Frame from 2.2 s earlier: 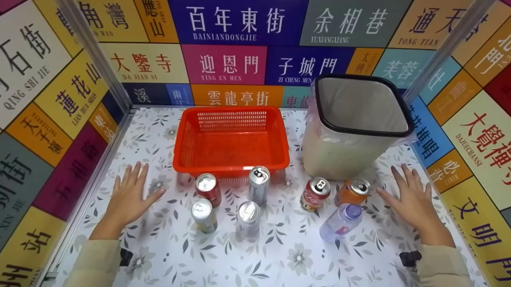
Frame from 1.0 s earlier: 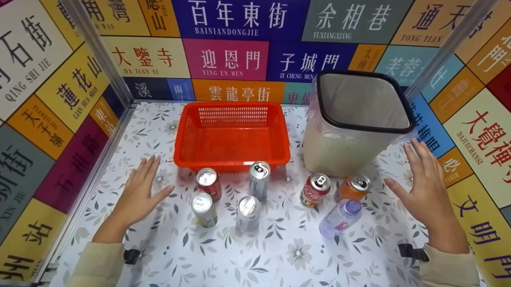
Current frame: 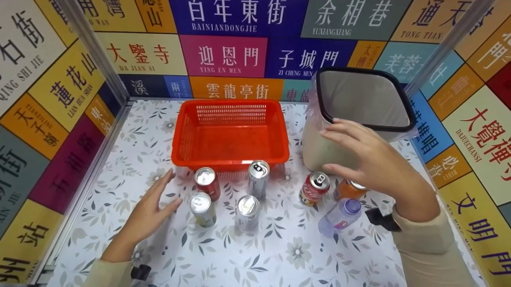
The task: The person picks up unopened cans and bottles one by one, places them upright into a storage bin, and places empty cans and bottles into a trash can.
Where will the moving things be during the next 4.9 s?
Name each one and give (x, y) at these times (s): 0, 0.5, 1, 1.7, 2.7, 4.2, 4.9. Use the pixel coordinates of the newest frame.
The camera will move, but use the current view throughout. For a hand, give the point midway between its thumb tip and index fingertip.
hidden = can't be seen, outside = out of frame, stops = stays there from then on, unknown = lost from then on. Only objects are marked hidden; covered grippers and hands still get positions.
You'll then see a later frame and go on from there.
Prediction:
slim pale green and silver can: (203, 210) (203, 210) (203, 210) (202, 209) (201, 209) (203, 210) (192, 209)
left hand: (182, 181) (196, 191) (207, 199) (215, 200) (216, 197) (217, 198) (209, 196)
right hand: (328, 148) (298, 138) (281, 151) (272, 160) stops

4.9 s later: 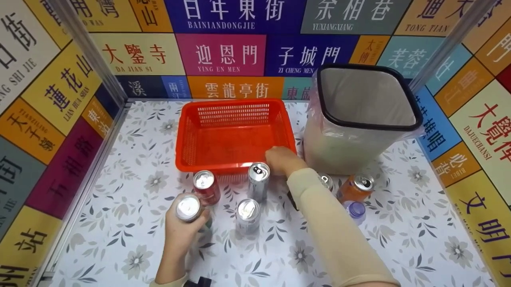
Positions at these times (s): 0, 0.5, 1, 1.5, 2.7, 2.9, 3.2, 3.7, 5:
slim pale green and silver can: (191, 214) (182, 199) (175, 170) (175, 147) (196, 121) (197, 121) (197, 121) (198, 119) (202, 119)
left hand: (208, 200) (199, 186) (191, 158) (190, 134) (210, 109) stops

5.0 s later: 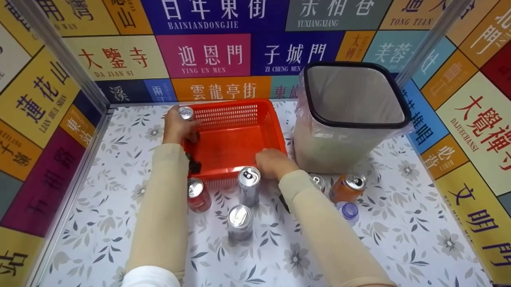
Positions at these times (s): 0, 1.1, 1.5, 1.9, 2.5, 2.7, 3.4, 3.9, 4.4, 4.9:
left hand: (196, 111) (199, 113) (200, 107) (200, 99) (199, 103) (198, 107) (188, 133) (179, 153) (167, 175) (177, 191)

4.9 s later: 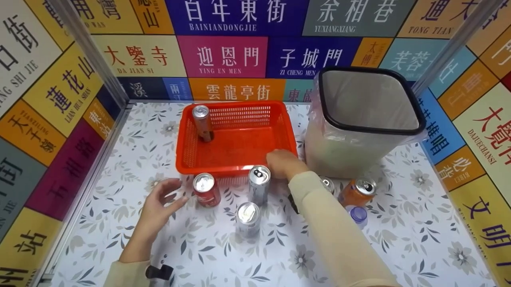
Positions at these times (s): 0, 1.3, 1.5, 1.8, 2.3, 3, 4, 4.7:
red can with sealed top: (206, 190) (205, 189) (205, 189) (205, 191) (205, 194) (209, 198) (193, 184) (184, 156)
left hand: (189, 185) (217, 179) (217, 179) (218, 180) (217, 183) (222, 189) (210, 174) (199, 145)

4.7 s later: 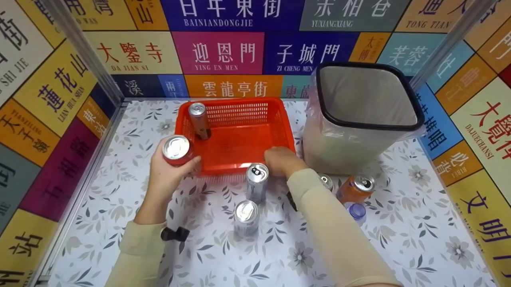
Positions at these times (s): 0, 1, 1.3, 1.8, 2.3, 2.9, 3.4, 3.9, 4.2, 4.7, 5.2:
red can with sealed top: (180, 155) (192, 135) (195, 133) (196, 131) (201, 136) stops
left hand: (195, 143) (202, 124) (205, 123) (205, 121) (207, 126) (208, 126) (207, 124) stops

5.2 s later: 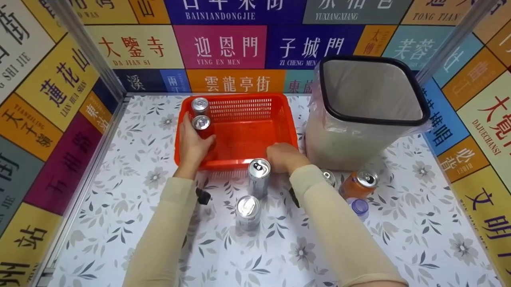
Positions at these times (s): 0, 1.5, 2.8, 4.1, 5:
slim silver can with open top: (258, 177) (258, 177) (257, 177) (235, 180) (226, 182)
left hand: (206, 120) (249, 165) (270, 168) (246, 169) (241, 171)

